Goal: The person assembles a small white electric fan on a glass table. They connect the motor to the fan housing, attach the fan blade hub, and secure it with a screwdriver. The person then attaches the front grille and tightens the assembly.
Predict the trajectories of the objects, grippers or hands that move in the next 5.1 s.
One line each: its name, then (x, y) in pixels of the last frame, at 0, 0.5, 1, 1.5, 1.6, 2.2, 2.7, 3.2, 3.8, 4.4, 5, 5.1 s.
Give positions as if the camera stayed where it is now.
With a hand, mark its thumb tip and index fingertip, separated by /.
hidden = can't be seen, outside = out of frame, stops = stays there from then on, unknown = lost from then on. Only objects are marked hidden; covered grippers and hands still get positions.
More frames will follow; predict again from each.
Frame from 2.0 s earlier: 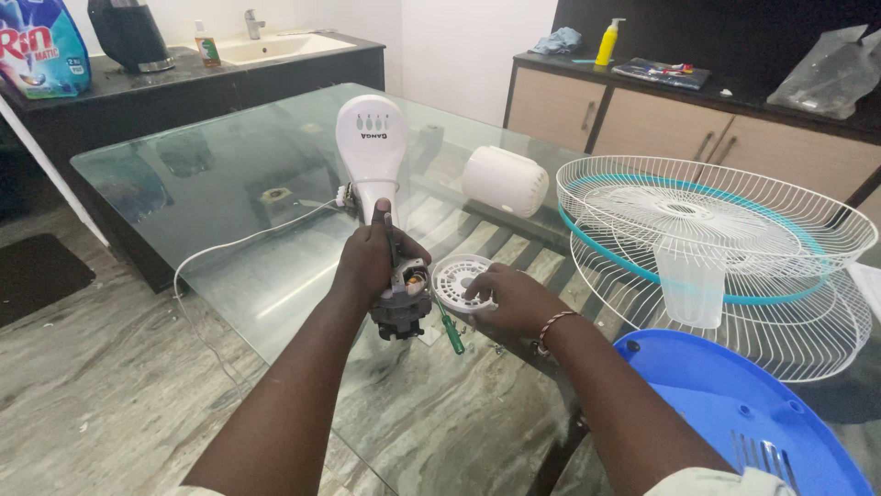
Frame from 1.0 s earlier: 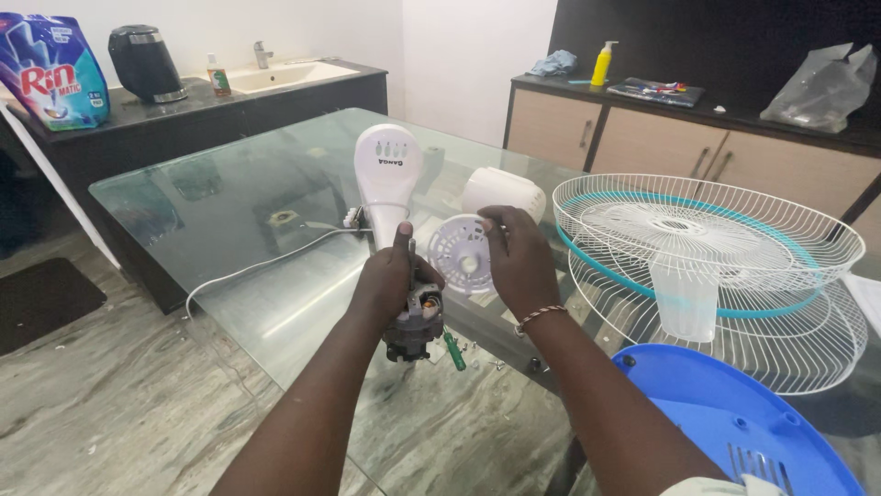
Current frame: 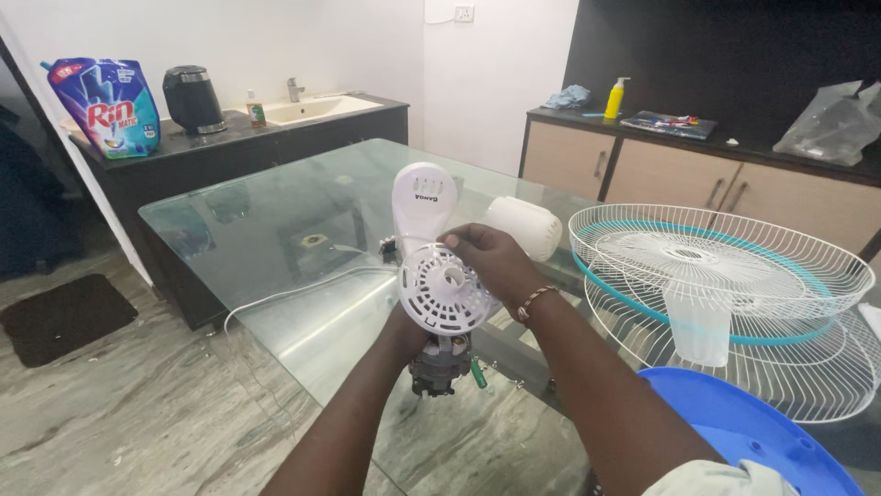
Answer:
white fan stand with motor: (420, 237) (411, 252) (426, 276) (412, 274) (411, 275) (415, 278) (420, 277) (422, 280) (397, 256) (402, 253) stops
round white slotted motor cover: (447, 287) (449, 294) (472, 302) (469, 306) (470, 306) (477, 287) (486, 287) (463, 296) (429, 306) (421, 311) stops
left hand: (447, 298)/(454, 285) (397, 267)/(437, 270) (397, 286)/(432, 299) (408, 282)/(435, 308) (418, 274)/(444, 306) (426, 299)/(458, 324) (440, 287)/(462, 329) (452, 338)/(446, 340) (399, 304)/(407, 323) (435, 332)/(428, 310) (448, 329)/(443, 304) (447, 330)/(444, 302)
right hand: (450, 241)/(443, 247) (443, 249)/(436, 254) (478, 274)/(462, 275) (482, 291)/(464, 292) (478, 295)/(464, 293) (487, 263)/(475, 266) (488, 253)/(480, 263) (467, 248)/(457, 252) (438, 252)/(430, 259) (432, 252)/(424, 260) (443, 243)/(437, 258) (446, 246)/(438, 262)

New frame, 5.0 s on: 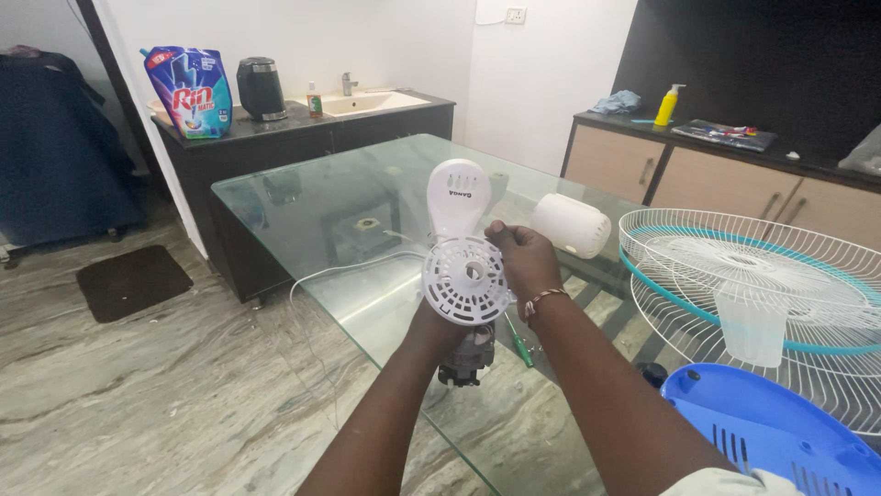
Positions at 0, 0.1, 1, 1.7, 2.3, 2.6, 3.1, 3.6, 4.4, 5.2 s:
white fan stand with motor: (457, 231) (459, 233) (449, 254) (449, 256) (457, 254) (456, 259) (456, 262) (453, 260) stops
round white slotted motor cover: (467, 280) (467, 280) (459, 298) (462, 302) (495, 296) (476, 309) (488, 317) (497, 315) (491, 316) (485, 311)
left hand: (494, 303)/(489, 279) (492, 304)/(490, 279) (489, 320)/(488, 298) (487, 315)/(489, 315) (479, 327)/(462, 285) (475, 348)/(432, 263) (474, 354)/(453, 301) (505, 339)/(483, 287) (516, 349)/(462, 307) (523, 337)/(464, 297)
right hand: (494, 223)/(486, 237) (496, 227)/(486, 242) (468, 248)/(476, 268) (470, 341)/(503, 291) (473, 345)/(501, 317) (470, 355)/(493, 322) (469, 352)/(492, 321) (481, 350)/(492, 323) (480, 351)/(488, 328) (482, 348)/(489, 331)

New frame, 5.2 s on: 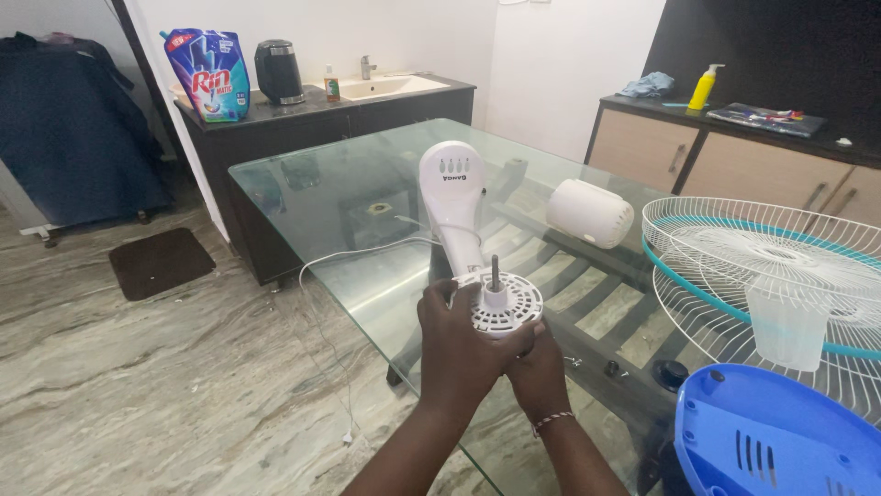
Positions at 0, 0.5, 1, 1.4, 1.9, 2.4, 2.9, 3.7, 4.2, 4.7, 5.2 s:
white fan stand with motor: (463, 248) (462, 248) (462, 248) (470, 246) (479, 246) (535, 253) (528, 254) (520, 250) (512, 250) (508, 252) (522, 255)
round white slotted motor cover: (498, 302) (509, 306) (505, 304) (514, 302) (501, 306) (484, 299) (467, 294) (422, 284) (415, 270) (412, 274) (417, 282)
left hand: (538, 329)/(477, 286) (528, 296)/(502, 268) (514, 300)/(510, 285) (521, 298)/(520, 282) (507, 303)/(511, 290) (493, 287)/(502, 279) (474, 275)/(477, 269) (434, 262)/(442, 263) (416, 262)/(400, 225) (442, 328)/(395, 276) (438, 324)/(400, 270)
right hand: (496, 340)/(503, 322) (483, 344)/(510, 305) (482, 342)/(507, 304) (487, 339)/(515, 301) (475, 348)/(509, 301) (437, 324)/(499, 291) (418, 319)/(483, 293) (460, 279)/(462, 249) (420, 305)/(427, 249) (420, 310)/(426, 251) (427, 326)/(424, 254)

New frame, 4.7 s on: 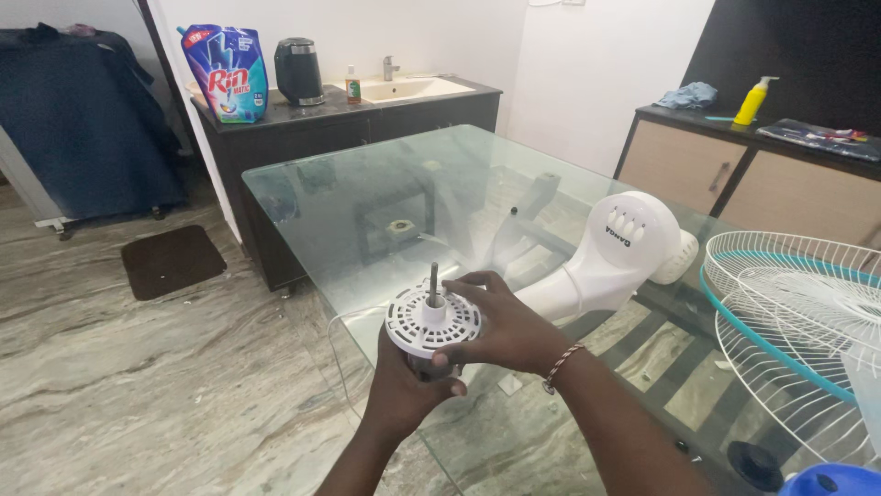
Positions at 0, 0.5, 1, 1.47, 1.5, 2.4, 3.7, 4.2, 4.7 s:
white fan stand with motor: (548, 296) (567, 304) (569, 309) (571, 311) (572, 311) (574, 311) (582, 324) stops
round white slotted motor cover: (434, 317) (439, 330) (442, 335) (439, 332) (439, 332) (436, 328) (438, 323) stops
left hand: (466, 383)/(412, 313) (461, 379)/(419, 308) (466, 383)/(419, 304) (464, 383)/(422, 313) (464, 382)/(421, 313) (461, 384)/(421, 303) (463, 368)/(430, 298) stops
right hand: (441, 365)/(450, 287) (449, 388)/(448, 294) (454, 393)/(451, 293) (459, 391)/(445, 294) (458, 391)/(446, 293) (456, 389)/(443, 313) (454, 376)/(446, 283) (450, 372)/(445, 300) (435, 369)/(443, 302)

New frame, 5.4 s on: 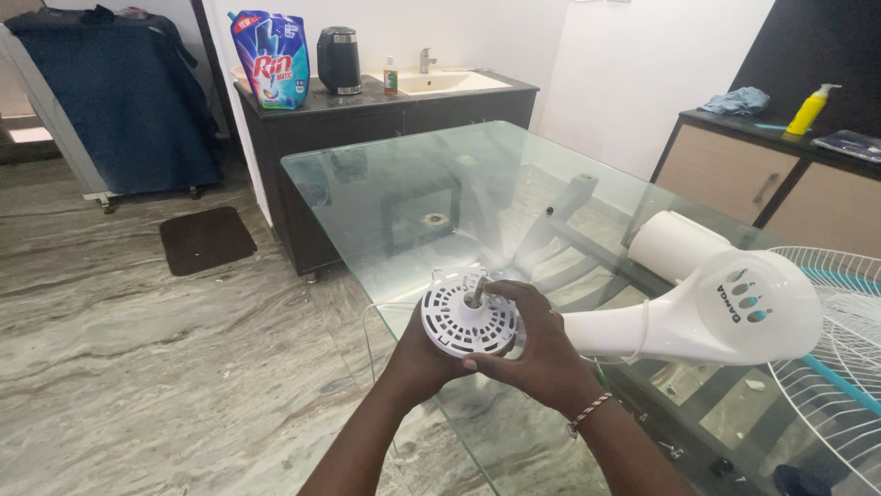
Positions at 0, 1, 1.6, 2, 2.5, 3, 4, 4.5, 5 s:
white fan stand with motor: (619, 332) (624, 337) (629, 347) (625, 347) stops
left hand: (494, 362)/(458, 289) (487, 361)/(465, 292) (483, 354)/(467, 291) (481, 359)/(464, 292) (482, 359)/(465, 295) (484, 365)/(465, 289) (477, 373)/(465, 288) (478, 362)/(463, 294) (451, 367)/(446, 291)
right hand: (466, 366)/(488, 290) (460, 381)/(486, 284) (456, 372)/(489, 282) (455, 371)/(482, 291) (460, 376)/(480, 290) (467, 367)/(481, 290) (458, 369)/(480, 292) (449, 373)/(481, 295) (450, 366)/(485, 292)

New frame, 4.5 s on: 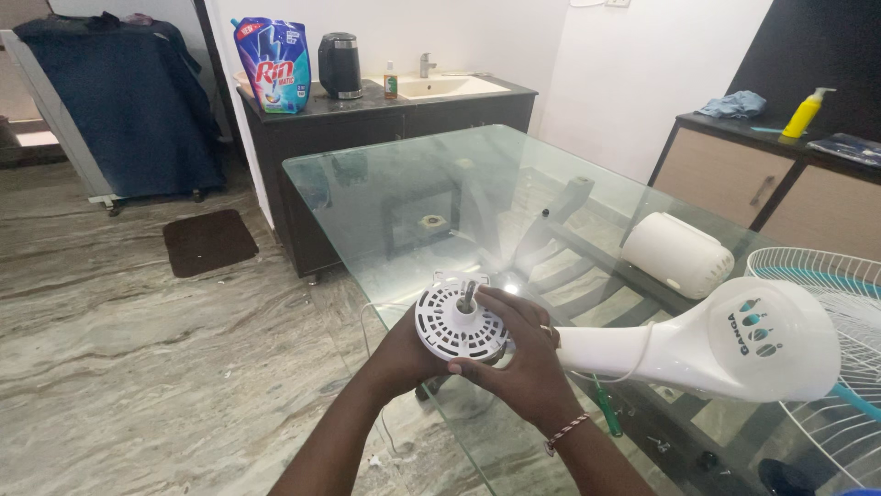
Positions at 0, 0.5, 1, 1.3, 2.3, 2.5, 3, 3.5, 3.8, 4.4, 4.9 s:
white fan stand with motor: (619, 351) (618, 350) (617, 349) (616, 348) (651, 339) (641, 331) (642, 322) (618, 305) (617, 302) (621, 293) (616, 293)
round white slotted motor cover: (463, 320) (463, 315) (474, 318) (474, 313) (486, 325) (481, 318) (478, 324) (485, 318) (487, 315) stops
left hand: (476, 361)/(462, 295) (451, 366)/(445, 292) (491, 324)/(491, 282) (475, 310)/(478, 269) (484, 346)/(500, 318) (482, 336)/(487, 297) (495, 353)/(455, 287) (502, 340)/(457, 282) (504, 338)/(465, 282) (470, 344)/(458, 287) (499, 337)/(469, 287)
right hand: (449, 372)/(479, 295) (449, 364)/(483, 293) (453, 358)/(483, 288) (458, 361)/(481, 286) (553, 347)/(551, 309) (546, 340)/(545, 303) (547, 335)/(547, 300) (520, 348)/(542, 290) (506, 334)/(525, 294) (511, 308)/(533, 280) (508, 312)/(530, 290)

